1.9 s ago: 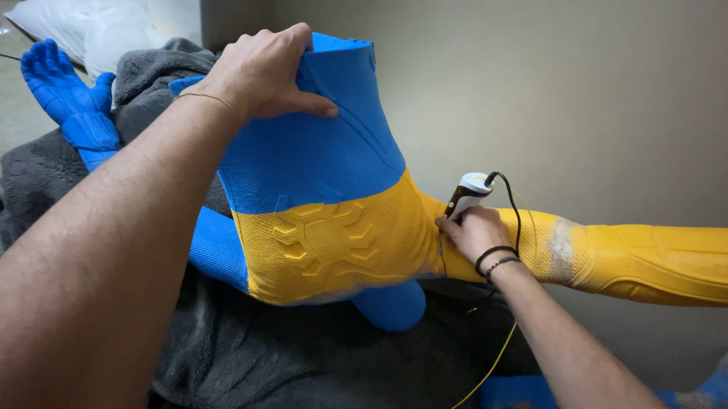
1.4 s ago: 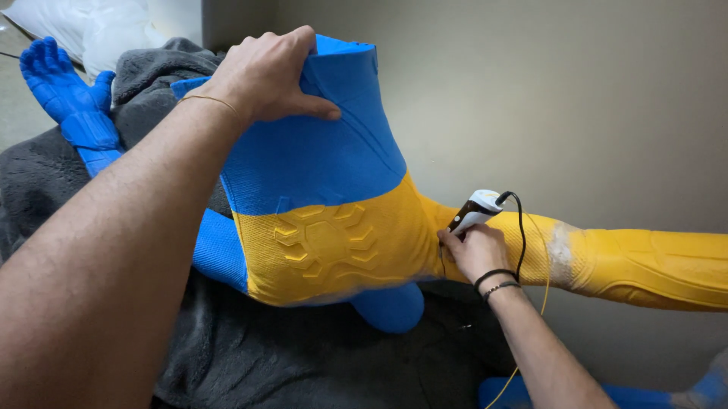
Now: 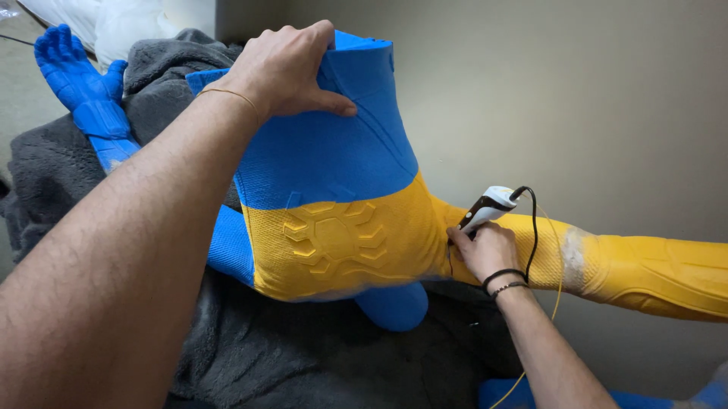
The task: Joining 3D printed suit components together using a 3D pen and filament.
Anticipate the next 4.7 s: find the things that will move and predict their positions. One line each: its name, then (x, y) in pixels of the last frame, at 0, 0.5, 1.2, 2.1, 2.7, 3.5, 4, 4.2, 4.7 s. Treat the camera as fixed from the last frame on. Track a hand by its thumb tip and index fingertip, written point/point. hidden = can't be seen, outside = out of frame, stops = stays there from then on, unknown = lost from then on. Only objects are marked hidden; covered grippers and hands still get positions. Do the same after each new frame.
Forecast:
black and white 3D pen: (487, 208) (482, 197) (488, 212) (482, 196) (488, 205) (483, 193) (479, 183) (482, 189) (484, 196)
right hand: (450, 230)/(467, 242) (450, 218)/(463, 222) (452, 235)/(463, 245) (452, 221)/(468, 225) (453, 228)/(467, 232) (451, 221)/(468, 223) (449, 209)/(465, 214) (454, 219)/(473, 225) (452, 225)/(469, 231)

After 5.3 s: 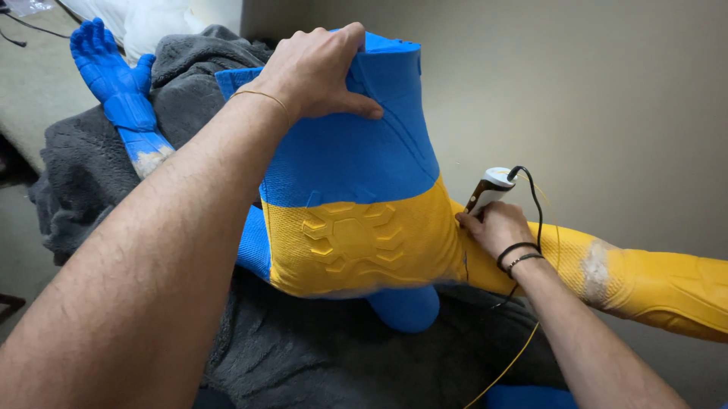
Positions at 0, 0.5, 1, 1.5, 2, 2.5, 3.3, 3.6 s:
black and white 3D pen: (488, 190) (486, 185) (487, 184) (483, 186) (483, 188) (483, 188) (480, 197) (488, 215)
right hand: (460, 217)/(478, 222) (459, 210)/(475, 218) (461, 214)/(475, 222) (460, 214)/(472, 217) (458, 214)/(473, 215) (459, 218)/(471, 223) (456, 224)/(473, 225) (461, 238)/(473, 234)

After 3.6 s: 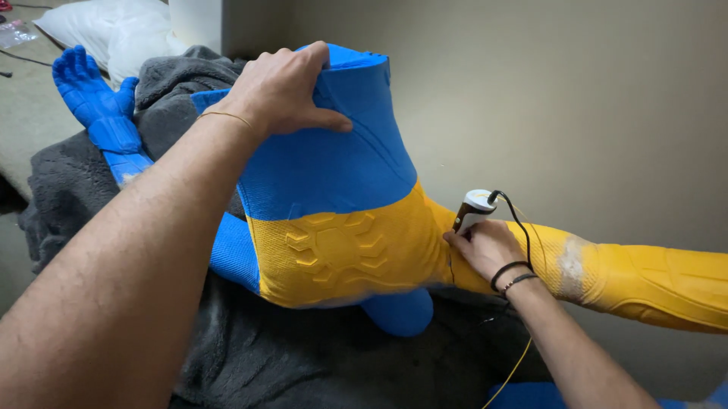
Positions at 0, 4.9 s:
black and white 3D pen: (473, 211) (491, 285)
right hand: (447, 236)/(460, 232) (498, 254)/(510, 262)

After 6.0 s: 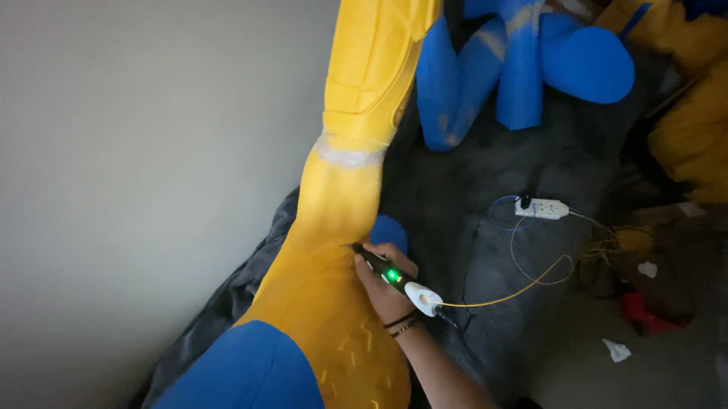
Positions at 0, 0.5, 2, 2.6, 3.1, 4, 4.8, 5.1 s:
blue and yellow printed suit torso with arms: hidden (313, 325) (338, 327) (327, 329) (325, 340) (266, 387) (281, 375) (279, 367)

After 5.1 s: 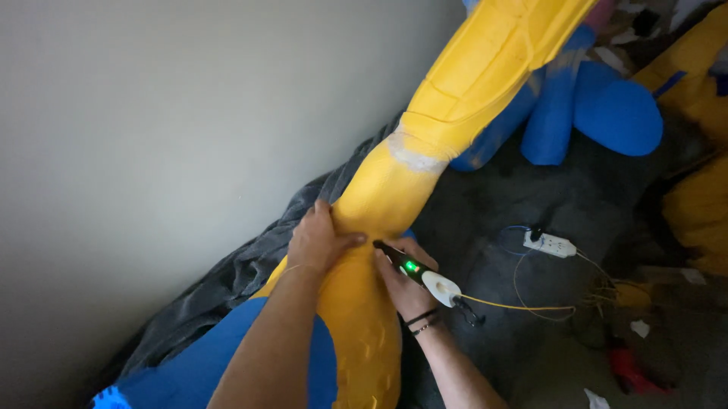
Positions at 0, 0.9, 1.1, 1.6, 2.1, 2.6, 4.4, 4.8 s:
black and white 3D pen: (417, 273) (437, 264) (430, 257) (415, 245) (418, 244) (414, 248) (487, 294) (460, 279)
blue and yellow printed suit torso with arms: (333, 312) (334, 308) (319, 282) (319, 282) (319, 282) (319, 282) (319, 282) (359, 289)
left hand: (363, 239)/(327, 210) (363, 239)/(330, 207) (339, 211)/(295, 189) unknown
right hand: (379, 253)/(389, 246) (394, 251)/(399, 247) (384, 254)/(381, 244) (372, 251)/(372, 243) (376, 243)/(379, 237) (373, 248)/(375, 242) (409, 253)/(412, 242) (422, 253)/(424, 246)

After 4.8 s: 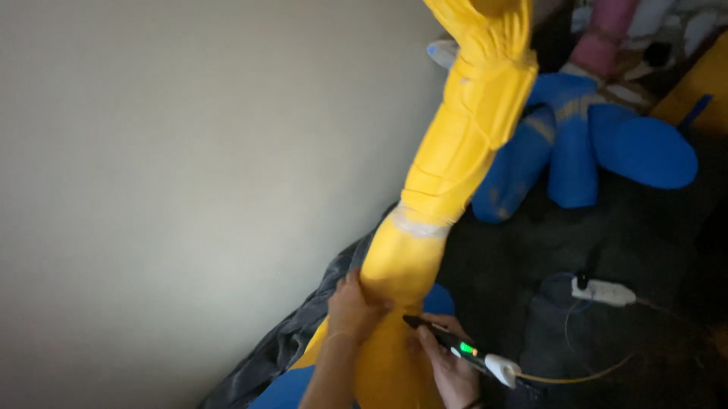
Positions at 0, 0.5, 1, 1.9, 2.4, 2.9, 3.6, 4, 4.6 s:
black and white 3D pen: (465, 349) (455, 342) (450, 339) (447, 344) (430, 330) (423, 336) (430, 338) stops
blue and yellow printed suit torso with arms: (370, 375) (362, 391) (360, 392) (366, 396) (374, 386) (382, 384) stops
left hand: (389, 305)/(355, 267) (374, 314)/(355, 278) (372, 315)/(355, 280) (368, 319)/(352, 282) (363, 319)/(354, 280) (368, 319)/(355, 282) (370, 319)/(356, 283) (375, 321)/(356, 284) (376, 321)/(357, 284)
right hand: (423, 328)/(424, 319) (414, 324)/(424, 321) (410, 323)/(418, 318) (407, 331)/(419, 326) (394, 328)/(402, 316) (388, 331)/(395, 316) (395, 330)/(401, 315) stops

